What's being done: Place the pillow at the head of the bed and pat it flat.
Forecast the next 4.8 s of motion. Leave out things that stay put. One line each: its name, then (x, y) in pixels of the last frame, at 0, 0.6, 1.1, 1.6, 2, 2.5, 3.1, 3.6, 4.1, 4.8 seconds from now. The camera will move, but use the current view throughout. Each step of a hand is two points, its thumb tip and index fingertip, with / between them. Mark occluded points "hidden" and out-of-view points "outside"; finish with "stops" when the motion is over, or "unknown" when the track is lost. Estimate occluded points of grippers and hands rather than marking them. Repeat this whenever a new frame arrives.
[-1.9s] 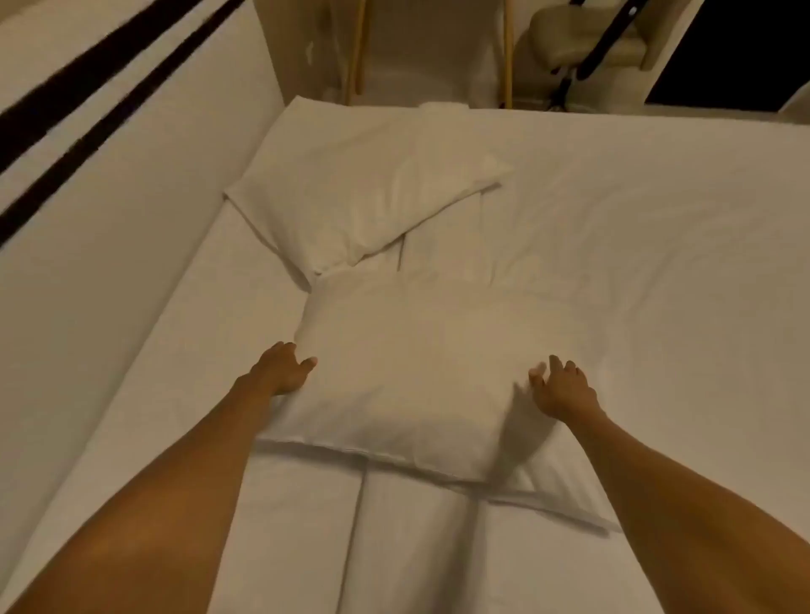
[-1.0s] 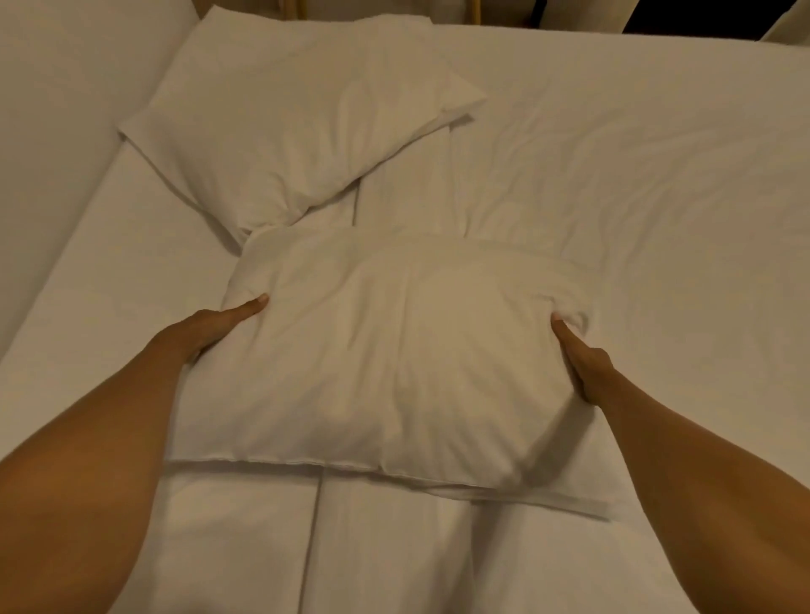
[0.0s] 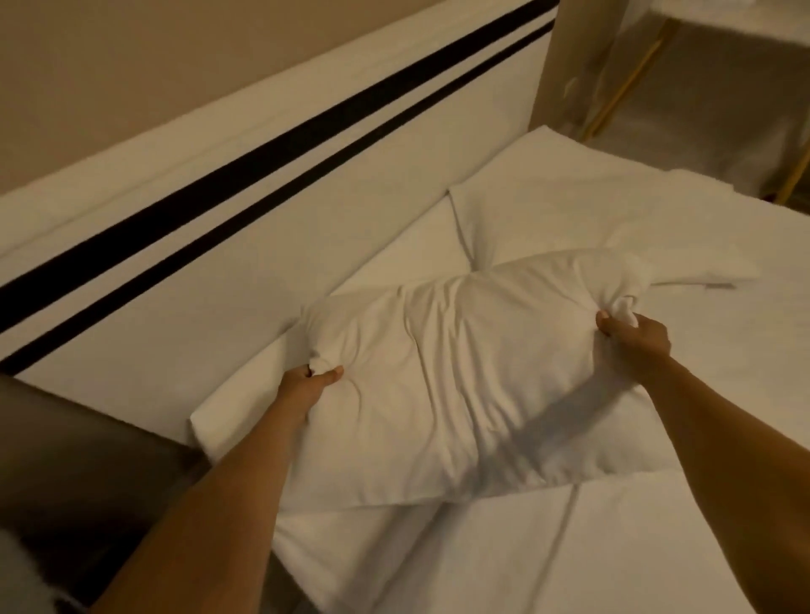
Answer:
white pillow: (475, 380) (348, 352) (339, 344) (333, 357) stops
left hand: (346, 368)/(329, 369) (230, 413)/(216, 415) (247, 409)/(238, 416) (252, 419)/(240, 429) (250, 392)/(215, 398) (274, 334)/(254, 321) (224, 361)/(190, 365) (257, 346)/(229, 345) (266, 357)/(234, 355) (298, 412)/(263, 414)
right hand: (598, 312)/(606, 323) (430, 249)/(438, 254) (400, 233)/(409, 236) (406, 268)/(409, 260) (379, 265)/(384, 252) (299, 315)/(289, 303) (395, 259)/(401, 244) (337, 286)/(332, 273) (358, 290)/(355, 273) (425, 302)/(425, 284)

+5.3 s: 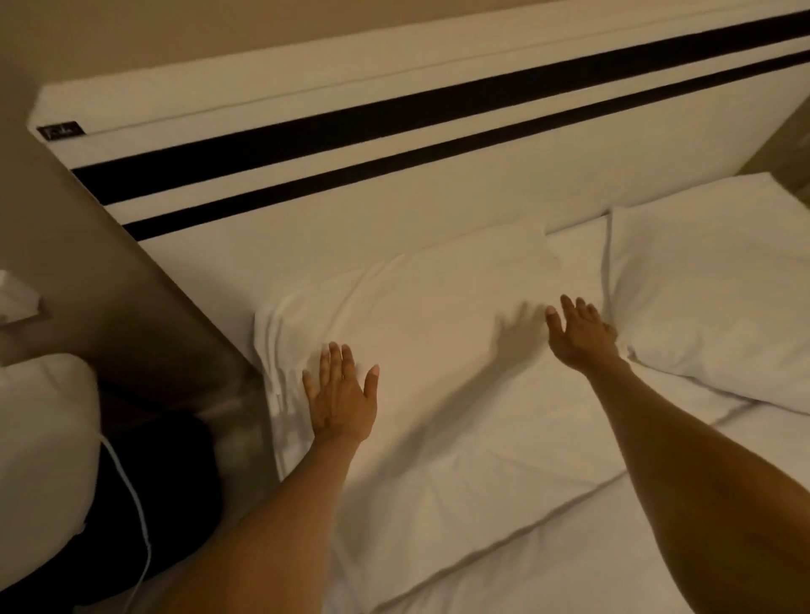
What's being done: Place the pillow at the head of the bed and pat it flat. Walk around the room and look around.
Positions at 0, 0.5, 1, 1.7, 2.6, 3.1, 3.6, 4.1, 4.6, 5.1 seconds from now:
left hand: (371, 366)/(340, 343) (369, 296)/(333, 260) (492, 165)/(431, 104) unknown
right hand: (549, 311)/(565, 298) (607, 276)/(632, 253) outside unknown

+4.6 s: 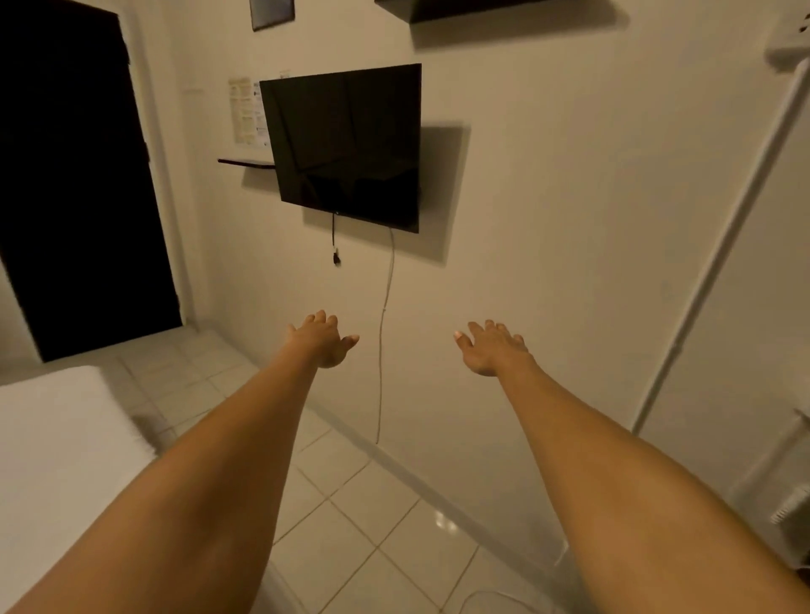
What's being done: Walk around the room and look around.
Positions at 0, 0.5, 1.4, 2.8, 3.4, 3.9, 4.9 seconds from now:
left hand: (354, 336)/(331, 315) (319, 276)/(297, 262) (221, 256)/(194, 247) (115, 210)/(91, 203) (27, 193)/outside outside outside
right hand: (457, 333)/(473, 323) (385, 267)/(396, 261) (274, 236)/(277, 235) (159, 199)/(161, 196) (79, 187)/(81, 184) (25, 183)/(24, 181) outside

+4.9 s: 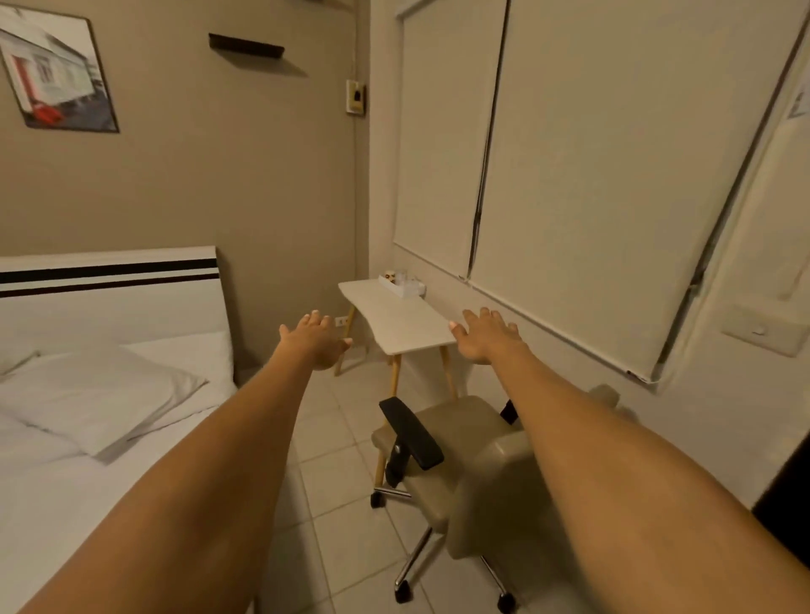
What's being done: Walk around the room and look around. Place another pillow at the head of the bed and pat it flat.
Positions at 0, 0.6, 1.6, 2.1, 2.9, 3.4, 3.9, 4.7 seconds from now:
white pillow: (95, 392) (95, 392) (95, 392) (95, 392) (95, 392) (95, 392) (110, 390) (120, 374)
left hand: (350, 339)/(327, 312) (259, 306)/(234, 295) (132, 291)/(104, 289) (104, 291)/(74, 295) (62, 348)/(35, 360) (69, 391)/(49, 410) (63, 403)/(46, 430) (83, 381)/(71, 410)
right hand: (453, 324)/(467, 310) (343, 276)/(353, 270) (211, 264)/(217, 262) (175, 261)/(176, 260) (123, 309)/(123, 309) (118, 348)/(119, 347) (117, 360)/(136, 358) (120, 343)/(125, 346)

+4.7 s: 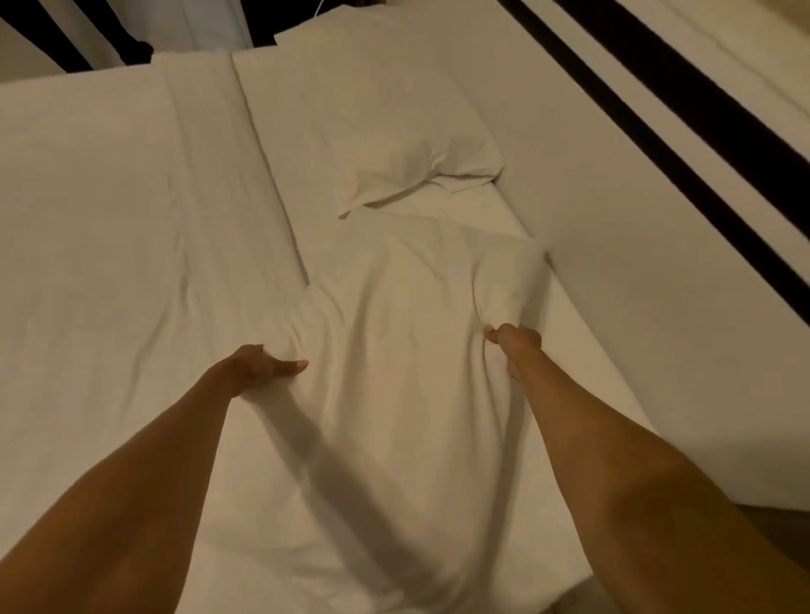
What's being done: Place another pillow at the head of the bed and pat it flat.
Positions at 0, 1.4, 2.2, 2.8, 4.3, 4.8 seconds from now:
white pillow: (392, 392) (518, 336) (510, 341) (494, 324) stops
left hand: (313, 364)/(286, 367) (463, 377)/(442, 388) (460, 385)/(445, 393) (445, 306)/(425, 277) (512, 271)/(517, 249) (474, 254)/(473, 227)
right hand: (488, 334)/(501, 332) (550, 233)/(561, 222) (571, 252)/(580, 238) (573, 277)/(593, 265) (566, 318)/(592, 311) (554, 390)/(583, 383)

